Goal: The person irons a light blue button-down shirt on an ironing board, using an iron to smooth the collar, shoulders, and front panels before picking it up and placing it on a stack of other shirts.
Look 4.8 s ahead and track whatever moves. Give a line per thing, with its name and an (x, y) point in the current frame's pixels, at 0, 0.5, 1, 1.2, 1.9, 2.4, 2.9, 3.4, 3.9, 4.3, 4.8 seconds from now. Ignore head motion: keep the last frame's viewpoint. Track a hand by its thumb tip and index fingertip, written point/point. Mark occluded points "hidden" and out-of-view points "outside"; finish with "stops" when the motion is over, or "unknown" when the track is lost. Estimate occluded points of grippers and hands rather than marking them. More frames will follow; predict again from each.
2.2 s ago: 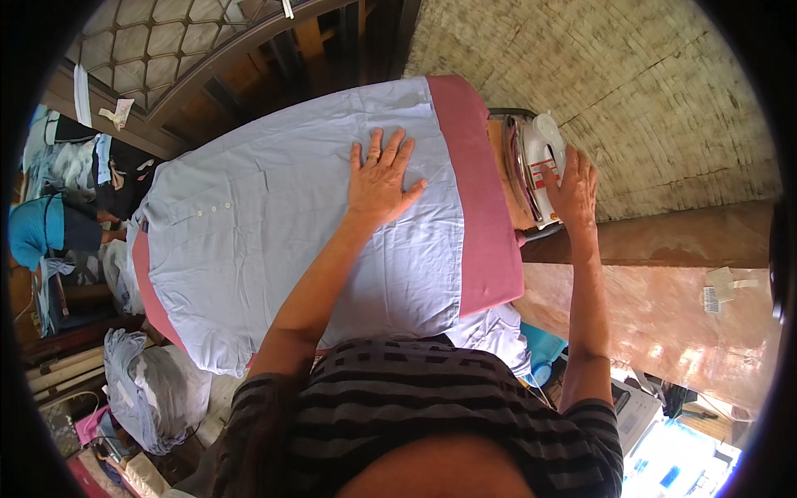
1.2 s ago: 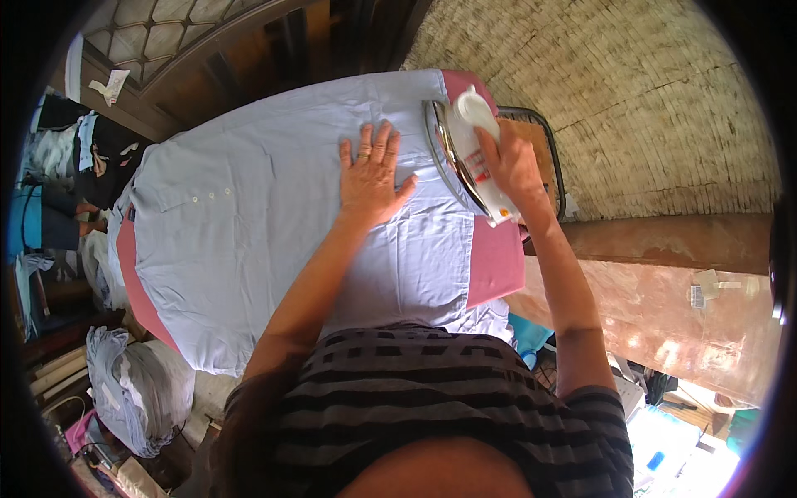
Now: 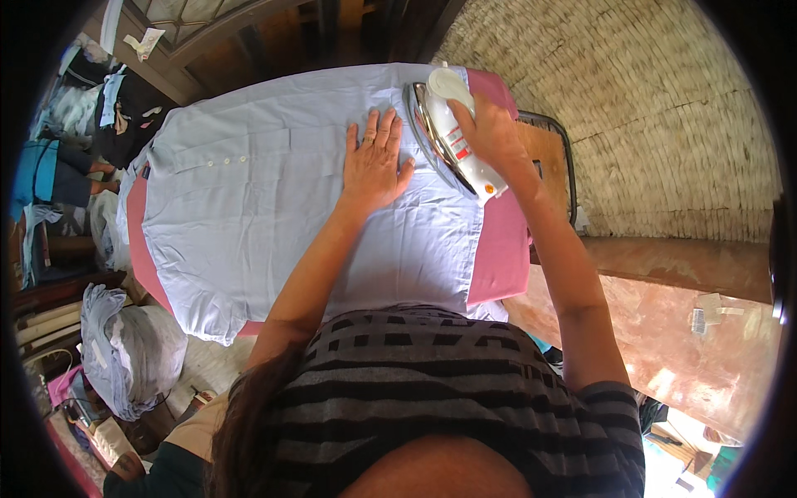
white clothes iron: (453, 137) (462, 167) (439, 191) (432, 150) (437, 160) (428, 150) (439, 174) (384, 124) (386, 116) (336, 128) (424, 99)
left hand: (405, 157)/(395, 119) (375, 151)/(359, 117) unknown
right hand: (451, 108)/(472, 114) (460, 138)/(479, 142) (442, 161)/(456, 165) (429, 122)/(447, 127) (439, 131)/(456, 141) (431, 129)/(447, 129) (452, 177)/(464, 153) (392, 119)/(404, 99) (397, 108)/(403, 90) (339, 122)/(352, 104) (411, 82)/(425, 74)

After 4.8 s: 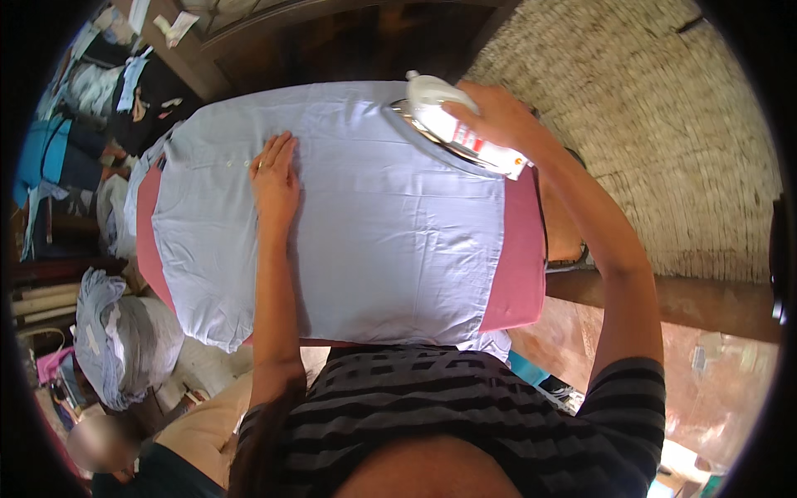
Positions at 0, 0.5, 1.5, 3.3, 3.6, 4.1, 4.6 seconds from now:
white clothes iron: (457, 124) (587, 219) (577, 217) stops
left hand: (285, 161)/(292, 141) (370, 203)/(379, 183) (329, 225)/(327, 195) (180, 183)/(165, 164) (353, 199)/(352, 155) (440, 184)/(444, 148) (449, 181)/(460, 150)
right hand: (446, 107)/(459, 99) (600, 192)/(601, 201) (497, 179)/(506, 167) (512, 173)/(514, 166) (484, 125)/(494, 122) (471, 110)/(481, 116) (491, 100)/(497, 84)

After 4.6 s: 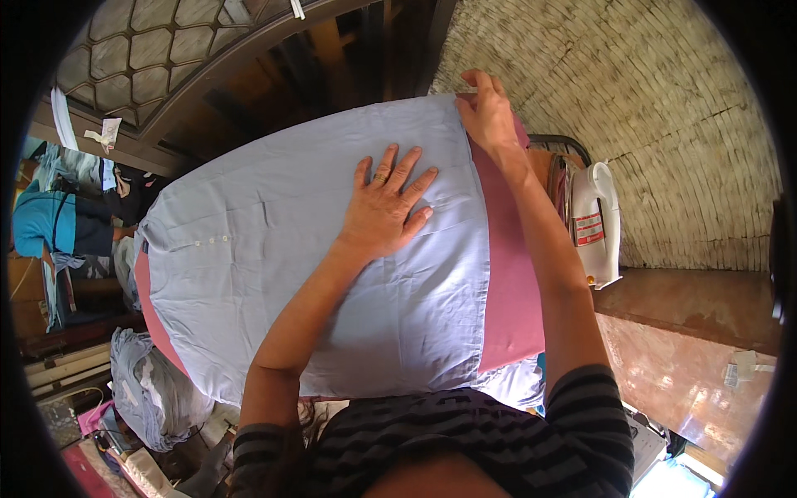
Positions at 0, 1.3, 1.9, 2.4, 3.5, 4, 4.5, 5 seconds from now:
white clothes iron: (588, 227) (592, 225) (452, 213) (355, 206) (301, 243) (293, 265) (300, 240) (277, 211)
light blue buttoned shirt: (314, 249) (317, 251) (317, 251) (317, 251) (311, 249) (307, 251) (299, 256) (299, 258)
left hand: (426, 210)/(431, 172) (451, 315)/(443, 272) (279, 237)/(246, 218) (277, 235)/(247, 215) (164, 276)/(155, 280) (176, 222)/(173, 227) (174, 217)/(171, 223) (171, 224)/(169, 222)
right hand: (461, 101)/(463, 79) (596, 184)/(601, 198) (437, 199)/(454, 178) (332, 200)/(352, 176) (280, 187)/(302, 199) (278, 220)/(299, 238) (287, 199)/(307, 213) (270, 201)/(284, 178)

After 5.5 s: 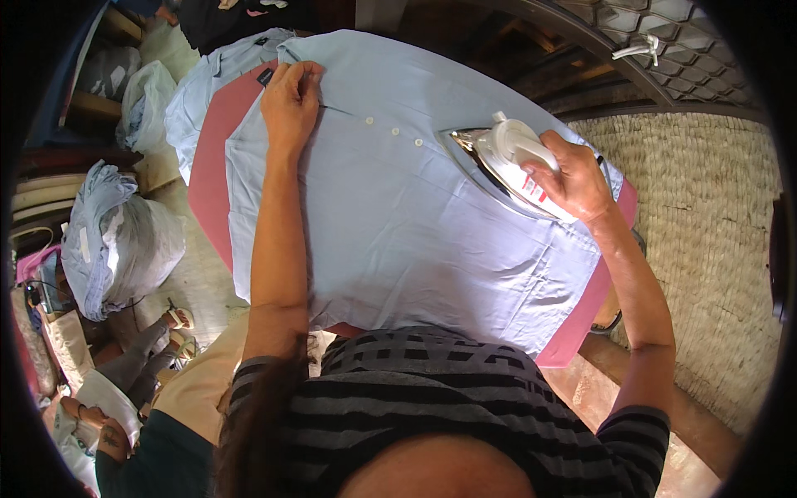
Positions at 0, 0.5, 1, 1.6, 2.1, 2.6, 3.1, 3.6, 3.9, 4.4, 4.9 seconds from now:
white clothes iron: (513, 168) (510, 179) (488, 202) (494, 218) (490, 145) (588, 210) (568, 195) (592, 219) (553, 201) (509, 226) (392, 218)
left hand: (315, 76)/(316, 72) (314, 76)/(315, 72) (315, 76)/(316, 71) (319, 73)/(319, 68) (388, 102)/(350, 57) (455, 156)/(440, 115) (440, 148)/(430, 108) (433, 146)/(424, 108) (408, 169)/(386, 132) (248, 153)/(220, 144) (238, 136)/(234, 138)
right hand: (518, 158)/(534, 149) (517, 180)/(534, 167) (495, 210)/(517, 197) (507, 196)/(522, 200) (474, 116)/(478, 111) (588, 204)/(589, 190) (564, 185)/(565, 169) (596, 215)/(599, 205) (551, 183)/(554, 179) (507, 204)/(512, 194) (368, 190)/(402, 186)

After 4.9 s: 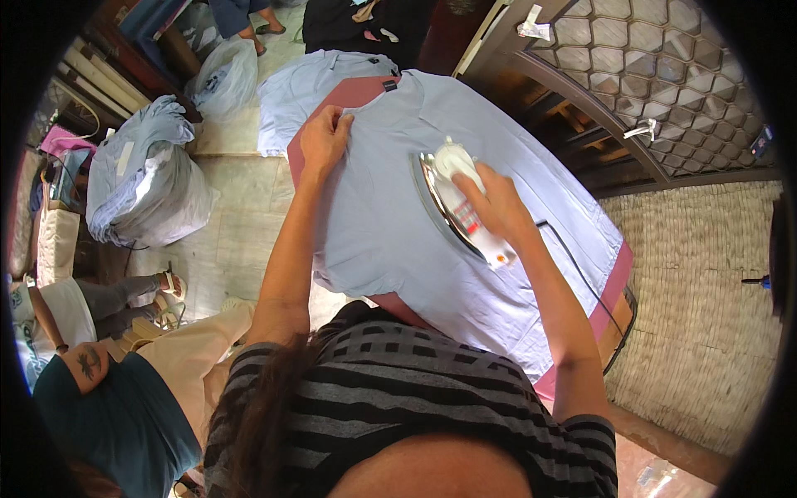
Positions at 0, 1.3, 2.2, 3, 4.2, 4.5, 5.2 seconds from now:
white clothes iron: (461, 205) (440, 186) (394, 173) (376, 171) (417, 201) (397, 189) (435, 219)
light blue buttoned shirt: (448, 230) (451, 230) (460, 218) (459, 219) (446, 225) (446, 233) (459, 232)
left hand: (347, 118)/(340, 119) (349, 116)/(340, 121) (319, 172)/(314, 188) (317, 179)/(313, 186) (339, 133)/(328, 133) (342, 127)/(334, 127) (374, 143)/(377, 135)
right hand: (455, 176)/(471, 188) (430, 157)/(443, 170) (370, 142)/(385, 142) (352, 145)/(371, 146) (407, 179)/(424, 184) (386, 164)/(408, 174) (439, 202)/(452, 211)

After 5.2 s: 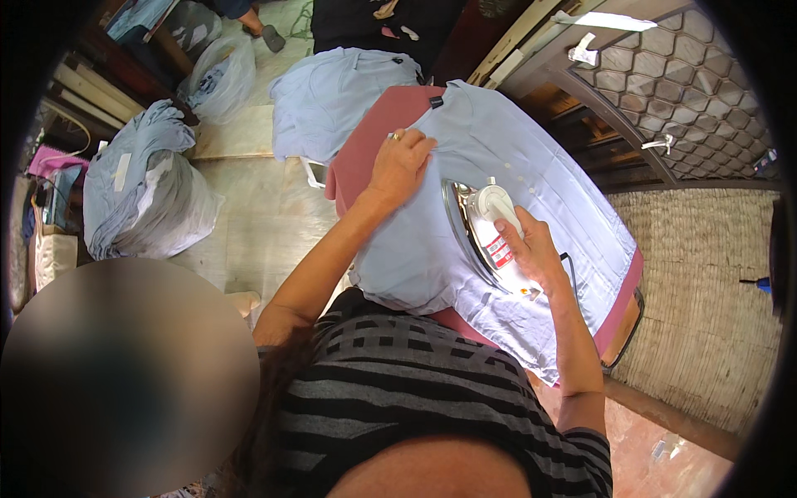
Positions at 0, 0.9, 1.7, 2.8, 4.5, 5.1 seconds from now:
white clothes iron: (491, 237) (496, 143) (450, 131) (403, 159) (560, 217) (519, 129)
light blue buttoned shirt: (492, 237) (484, 213) (469, 208) (467, 221) (503, 229) (497, 212)
left hand: (424, 155)/(427, 147) (396, 141)/(382, 141) (378, 130)/(372, 129) (377, 210)/(343, 200) (463, 149)/(463, 142) (453, 159)/(460, 149)
right hand: (498, 222)/(503, 227) (507, 132)/(519, 127) (448, 116)/(465, 114) (395, 149)/(417, 139) (573, 202)/(570, 215) (518, 113)/(525, 118)

